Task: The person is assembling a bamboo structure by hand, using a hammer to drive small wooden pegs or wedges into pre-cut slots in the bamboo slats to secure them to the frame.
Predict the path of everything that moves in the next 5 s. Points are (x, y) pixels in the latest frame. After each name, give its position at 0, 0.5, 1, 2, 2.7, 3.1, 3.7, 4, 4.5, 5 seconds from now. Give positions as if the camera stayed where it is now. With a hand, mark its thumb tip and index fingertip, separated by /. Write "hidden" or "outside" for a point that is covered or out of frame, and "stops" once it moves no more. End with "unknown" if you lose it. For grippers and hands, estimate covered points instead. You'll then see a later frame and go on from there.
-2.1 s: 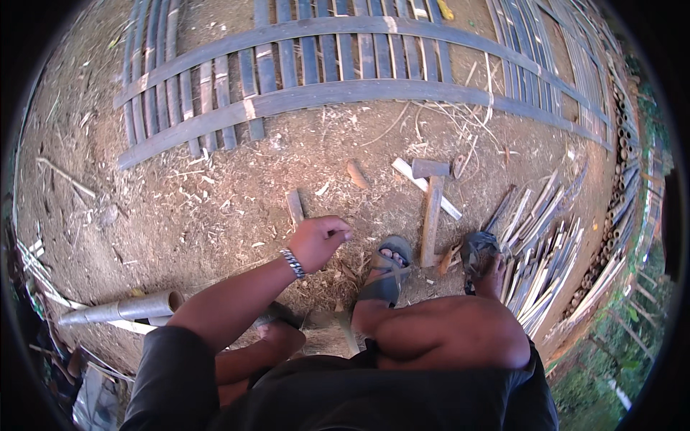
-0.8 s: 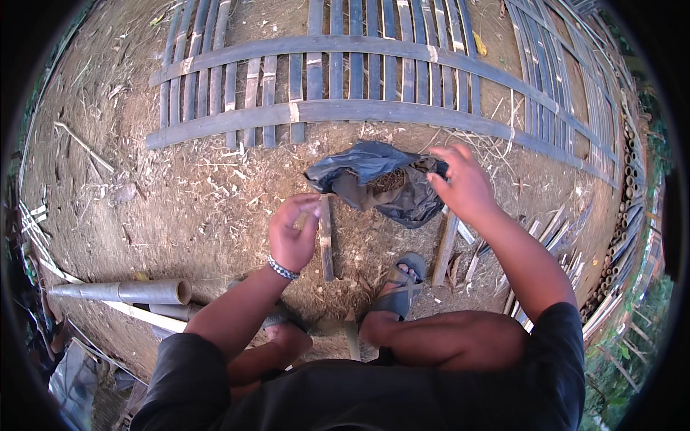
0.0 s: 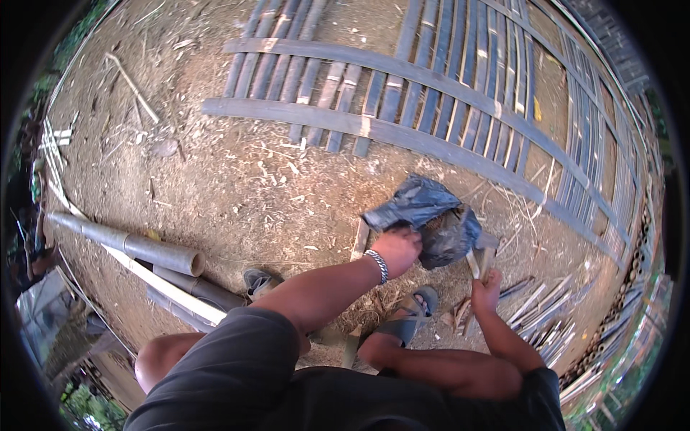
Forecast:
wooden-handled hammer: (485, 259) (433, 120) (320, 87) (313, 86) (326, 89) (320, 98) (287, 101) (292, 105) (277, 113) (287, 105)
small nail: hidden hidden (322, 154) (321, 129) (329, 117) (329, 116) (327, 117) (329, 116) hidden hidden
left hand: (406, 257)/(410, 249) (327, 176)/(327, 172) (323, 155)/(319, 152) (315, 133)/(311, 130) (325, 121)/(322, 120) (325, 121)/(322, 119) (326, 123)/(321, 121) (325, 122)/(322, 120) (289, 91)/(271, 71) (285, 92)/(272, 71)
right hand: (474, 278)/(488, 269) (446, 154)/(453, 134) (340, 122)/(361, 103) (331, 126)/(357, 101) (343, 119)/(356, 104) (350, 133)/(357, 124) (349, 150)/(357, 121) (354, 151)/(363, 128) (355, 162)/(362, 136) (363, 156)/(370, 127)

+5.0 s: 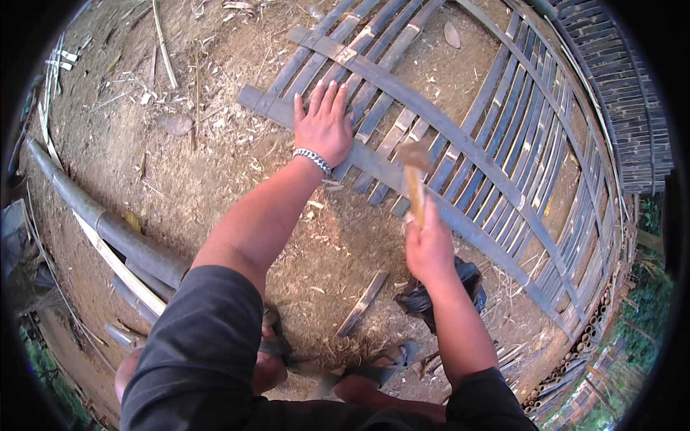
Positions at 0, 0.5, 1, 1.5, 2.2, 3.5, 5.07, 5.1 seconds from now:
wooden-handled hammer: (415, 183) (415, 185) (457, 190) (458, 228) (422, 258) (403, 188) (472, 287) (472, 286)
right hand: (409, 220)/(423, 193) (407, 221)/(423, 191) (414, 217)/(431, 192) (406, 218)/(423, 201) (390, 241)/(394, 225) (394, 215)/(409, 203) (449, 299)/(462, 295) (448, 299)/(461, 295)

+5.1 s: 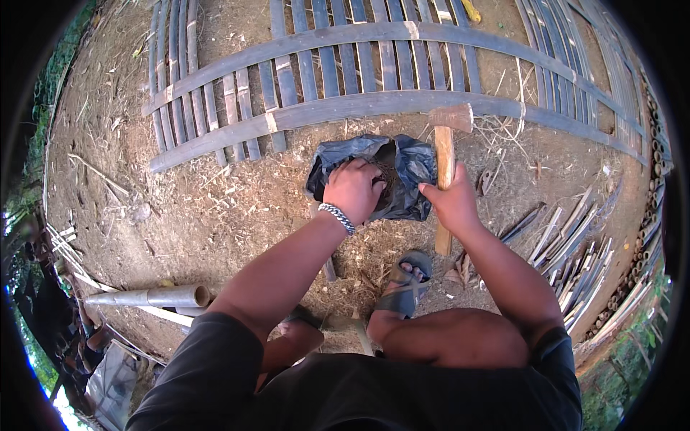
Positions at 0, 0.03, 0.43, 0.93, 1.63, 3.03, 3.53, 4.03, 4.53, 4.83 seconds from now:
wooden-handled hammer: (445, 156) (445, 156) (446, 160) (432, 83) (331, 141) (273, 123) (269, 116) (254, 113) (273, 95) (275, 110)
small nail: hidden hidden hidden (266, 173) (264, 149) (263, 120) hidden hidden hidden hidden
left hand: (378, 184)/(375, 177) (379, 184)/(376, 177) (385, 189)/(384, 187) (266, 173)/(263, 172) (266, 150)/(263, 150) (262, 124)/(257, 124) (264, 135)/(242, 123) (265, 144)/(235, 123) unknown
right hand: (421, 186)/(443, 172) (421, 186)/(443, 173) (424, 194)/(441, 177) (410, 130)/(426, 114) (322, 174)/(328, 159) (284, 156)/(288, 125) (278, 154)/(280, 120) (275, 155)/(273, 116) (274, 151)/(275, 116) (284, 155)/(292, 126)

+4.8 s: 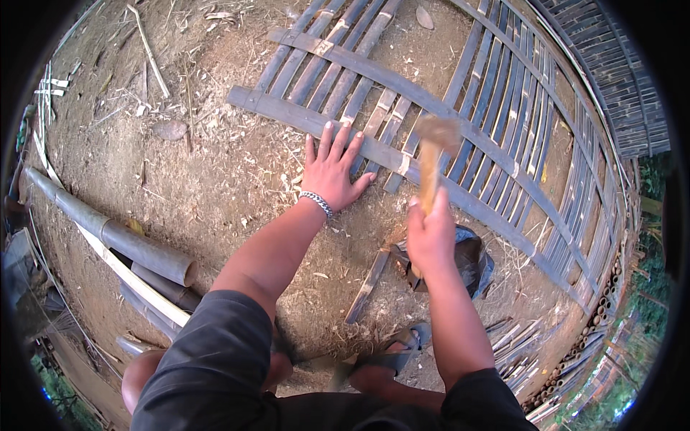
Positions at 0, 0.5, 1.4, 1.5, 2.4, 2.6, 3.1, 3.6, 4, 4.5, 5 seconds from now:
wooden-handled hammer: (430, 164) (466, 208) (406, 166) (399, 172) (491, 304) (488, 307) (484, 306) (493, 301) (467, 253) (457, 239) (458, 233)
small nail: hidden hidden hidden hidden hidden hidden hidden (434, 283) (382, 197) (383, 189) (382, 189)
right hand: (413, 203)/(429, 184) (413, 207)/(431, 192) (397, 204)/(411, 194) (392, 207)/(407, 199) (470, 318)/(476, 313) (467, 322)/(474, 318) (465, 322)/(472, 314) (473, 317)/(480, 306) (448, 280)/(451, 258) (436, 259)/(442, 240) (436, 254)/(443, 235)

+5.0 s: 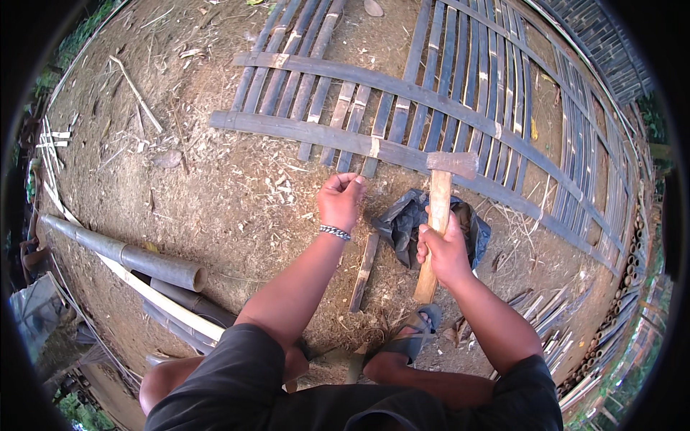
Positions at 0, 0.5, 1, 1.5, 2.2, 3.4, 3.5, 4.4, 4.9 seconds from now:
wooden-handled hammer: (440, 203) (437, 204) (433, 207) (415, 206) (409, 166) (409, 183) (415, 180) (461, 153) (463, 152)
small nail: (360, 177) (364, 159) (379, 147) (381, 146) (381, 146) hidden hidden hidden hidden
left hand: (359, 178)/(356, 174) (365, 163)/(361, 152) (378, 149)/(375, 146) (377, 148)/(375, 146) (377, 148)/(376, 148) (351, 113)/(353, 96) (352, 114)/(354, 97) (329, 157)/(331, 127) (331, 152)/(329, 127)
right hand: (420, 228)/(427, 209) (415, 229)/(422, 210) (409, 230)/(416, 212) (394, 232)/(402, 219) (397, 193)/(414, 168) (405, 211)/(415, 188) (408, 206)/(418, 184) (454, 189)/(471, 155) (456, 188)/(473, 154)

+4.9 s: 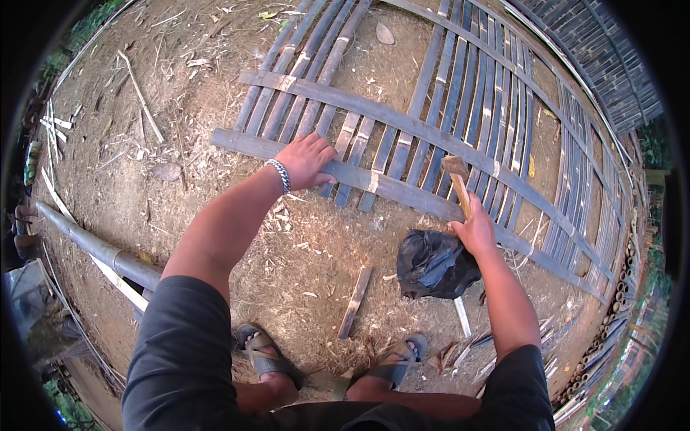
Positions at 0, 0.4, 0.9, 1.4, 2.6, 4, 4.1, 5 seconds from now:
wooden-handled hammer: (460, 189) (445, 174) (424, 194) (383, 177) (378, 175) (431, 169) (431, 168) (391, 178)
left hand: (331, 181)/(331, 156) (312, 162)/(313, 138) (318, 123)/(306, 103) (326, 125)/(318, 105) (326, 124)/(319, 103) (359, 164)/(355, 163) (358, 164)/(355, 164) (329, 132)/(321, 104)
right hand: (451, 224)/(470, 191) (437, 211)/(457, 179) (409, 222)/(421, 208) (370, 211)/(391, 188) (374, 214)/(392, 184) (416, 167)/(424, 166) (415, 167)/(424, 166) (382, 212)/(403, 187)

